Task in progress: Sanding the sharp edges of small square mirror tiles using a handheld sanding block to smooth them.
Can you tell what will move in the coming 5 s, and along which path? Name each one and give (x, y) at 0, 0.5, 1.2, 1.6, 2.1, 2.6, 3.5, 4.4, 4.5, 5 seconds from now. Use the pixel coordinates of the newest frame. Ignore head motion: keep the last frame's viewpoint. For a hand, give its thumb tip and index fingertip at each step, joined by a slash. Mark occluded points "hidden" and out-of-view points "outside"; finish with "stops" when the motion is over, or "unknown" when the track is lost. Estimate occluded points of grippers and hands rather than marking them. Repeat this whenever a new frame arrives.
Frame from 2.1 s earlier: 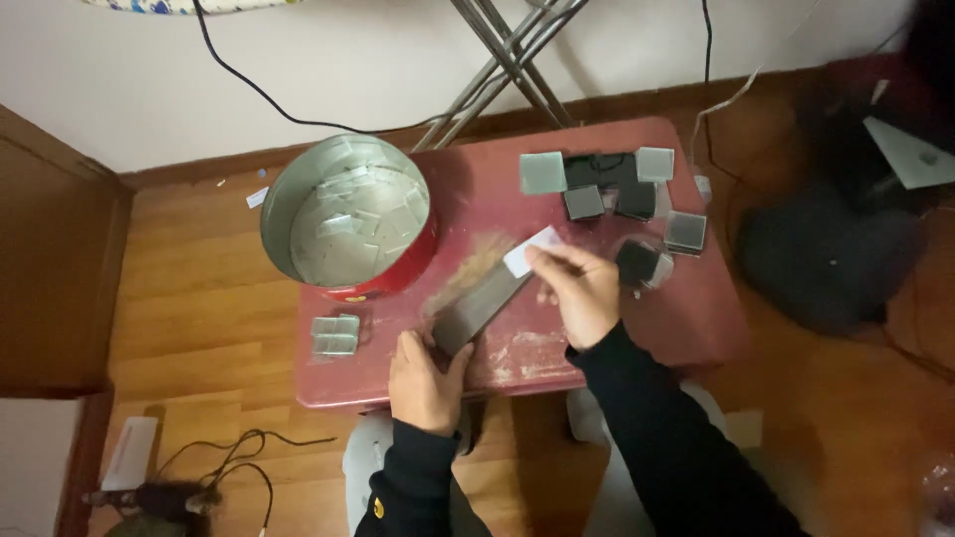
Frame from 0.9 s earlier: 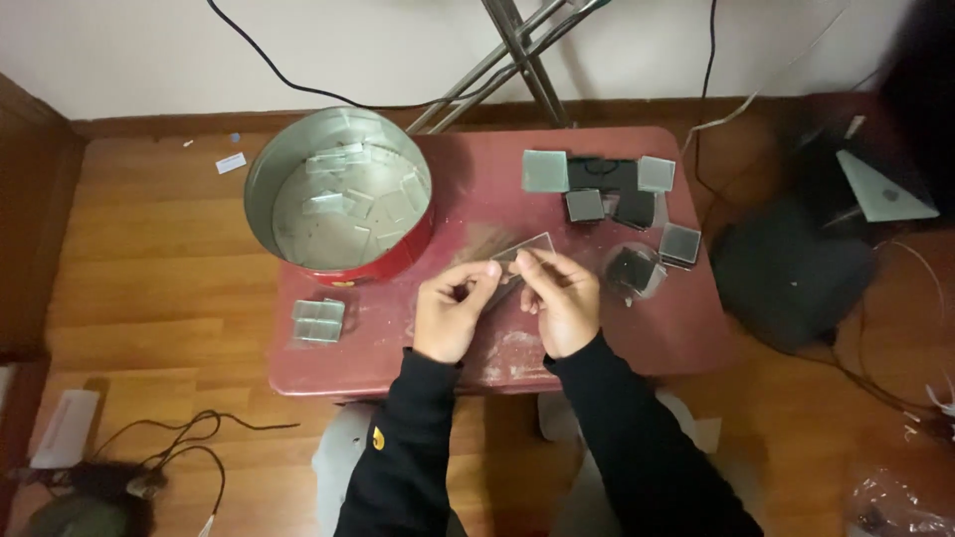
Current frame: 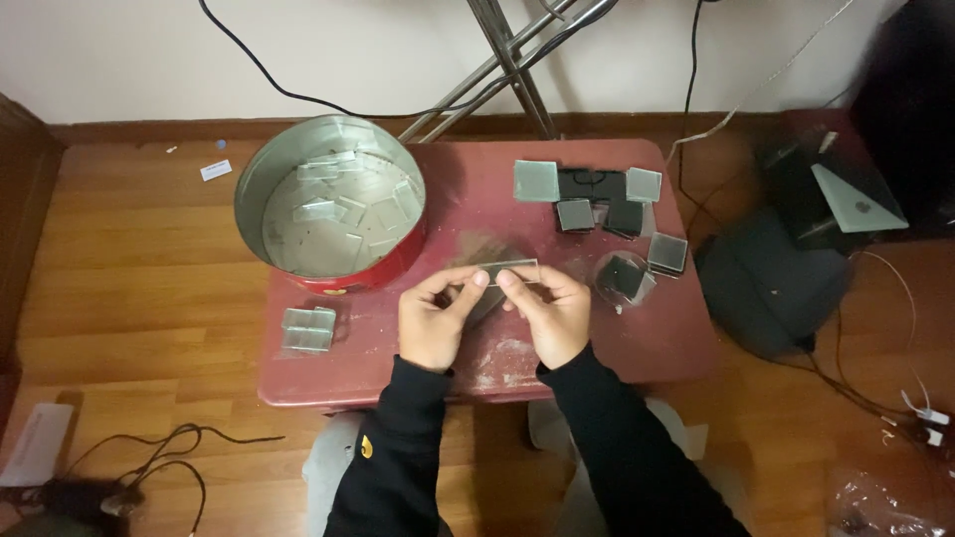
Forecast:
small rectangular clear glass tile: (507, 273) (506, 280) (502, 282) (511, 275) (522, 268) (530, 263) (509, 273) (505, 277) stops
left hand: (486, 278)/(480, 273) (475, 274)/(472, 270) (459, 264)/(467, 272) (489, 275)/(484, 275) (461, 264)/(464, 253) (512, 286)/(507, 251) (485, 278)/(481, 270) (458, 267)/(455, 259) (458, 269)/(449, 252) (469, 275)/(458, 256)
right hand: (497, 277)/(504, 272) (496, 285)/(503, 275) (493, 289)/(500, 283) (501, 279)/(507, 274) (515, 270)/(517, 265) (526, 265)/(526, 260) (501, 274)/(504, 274) stops

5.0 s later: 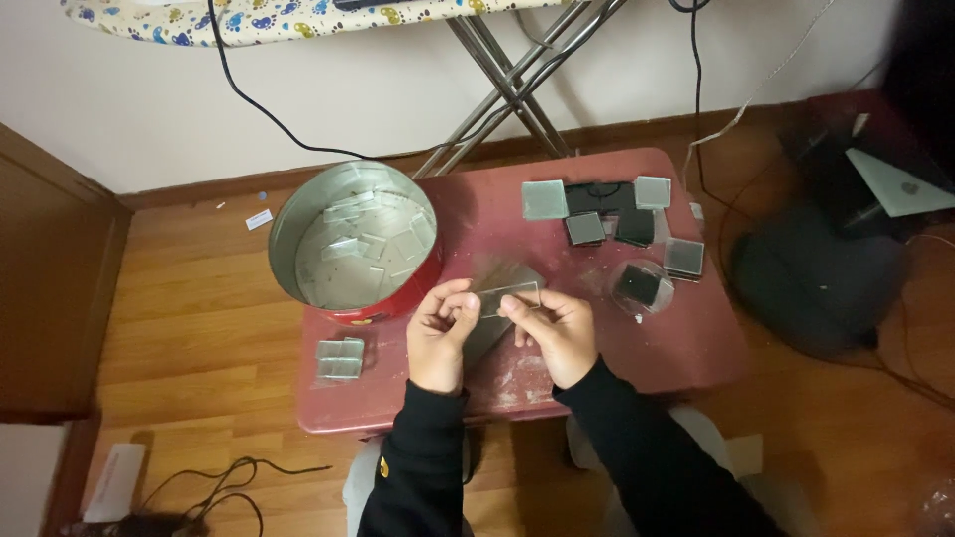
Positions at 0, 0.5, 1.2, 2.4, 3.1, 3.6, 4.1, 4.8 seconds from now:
small rectangular clear glass tile: (509, 298) (506, 303) (508, 299) (498, 306) (506, 300) (501, 301) (508, 294) (485, 298)
left hand: (476, 298)/(465, 280) (469, 297)/(468, 283) (451, 292)/(445, 280) (452, 290)/(468, 292) (479, 298)/(477, 291) (460, 292)/(463, 293) (481, 300)/(479, 294) (456, 291)/(458, 287)

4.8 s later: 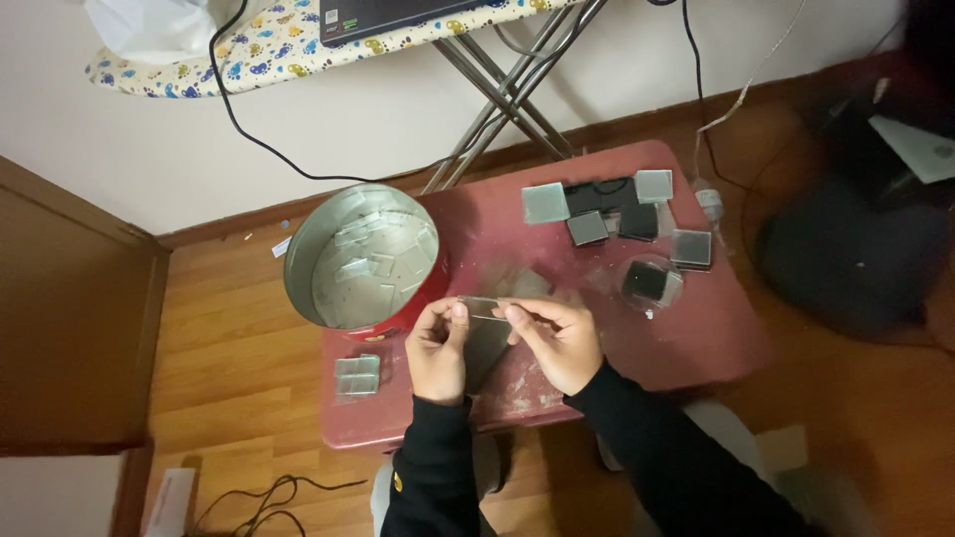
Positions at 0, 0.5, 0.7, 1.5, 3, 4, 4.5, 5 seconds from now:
small rectangular clear glass tile: (488, 309) (480, 313) (480, 315) (466, 322) (540, 307) (537, 288) (524, 296) (516, 308)
left hand: (461, 303)/(463, 299) (458, 304)/(463, 302) (456, 302)/(463, 300) (433, 310)/(433, 311) (476, 339)/(465, 323) (502, 375)/(481, 342) stops
right hand: (508, 310)/(501, 303) (498, 329)/(498, 316) (496, 332)/(496, 319) (510, 314)/(501, 315) (528, 318)/(543, 283) (522, 303)/(542, 269) (513, 309)/(528, 275) (510, 316)/(525, 280)

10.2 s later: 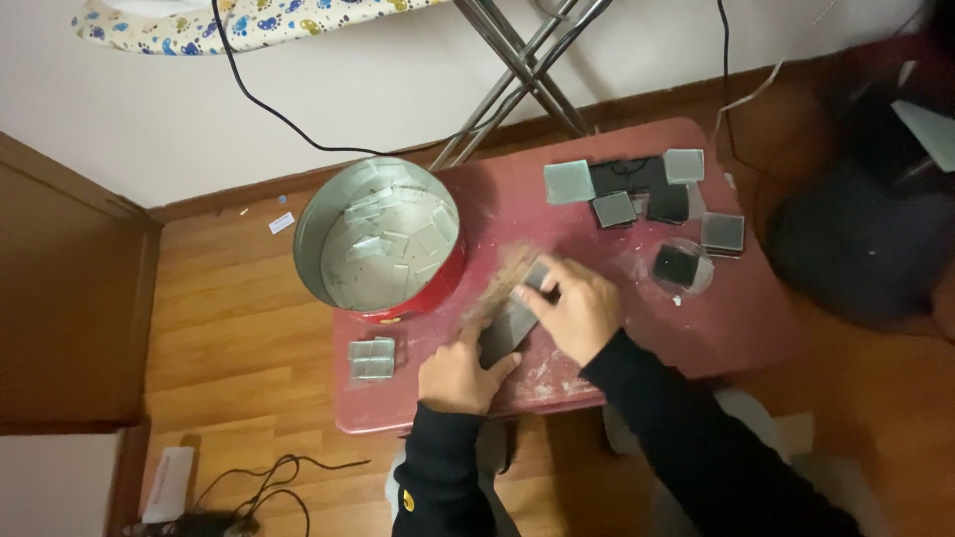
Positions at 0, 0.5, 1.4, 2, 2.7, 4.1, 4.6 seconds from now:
small rectangular clear glass tile: (533, 279) (534, 277) (521, 295) (517, 298) (521, 294) (513, 292) (521, 283)
left hand: (515, 356)/(486, 323) (515, 356)/(485, 325) (516, 357)/(485, 326) (515, 357)/(485, 324) (515, 360)/(485, 327) (501, 358)/(466, 340) (504, 354)/(472, 325)

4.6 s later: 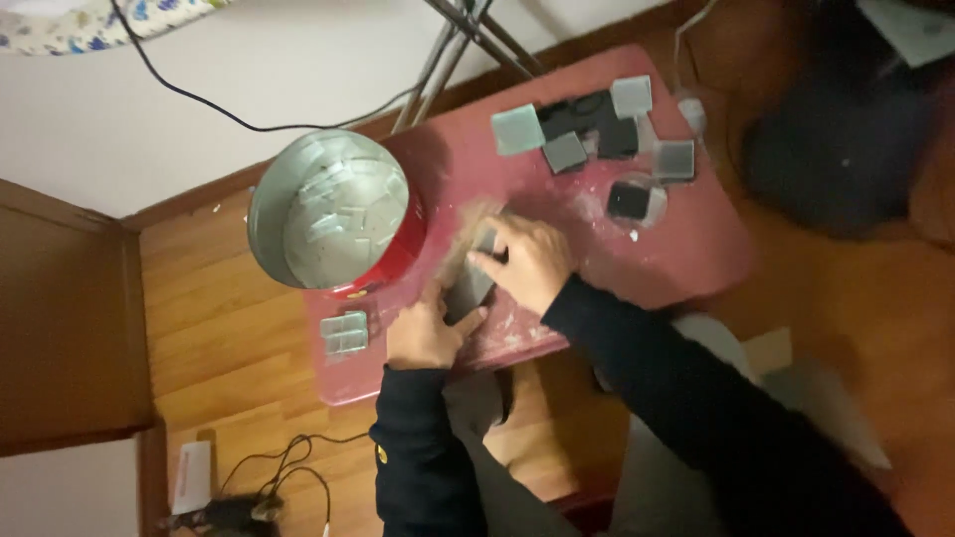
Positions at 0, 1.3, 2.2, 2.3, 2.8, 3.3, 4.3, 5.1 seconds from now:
right hand: (472, 266)/(479, 229) (478, 260)/(496, 234) (475, 264)/(487, 227) (480, 255)/(494, 221) (470, 271)/(485, 237) (476, 268)/(489, 234) (484, 257)/(498, 221) (484, 258)/(487, 229)

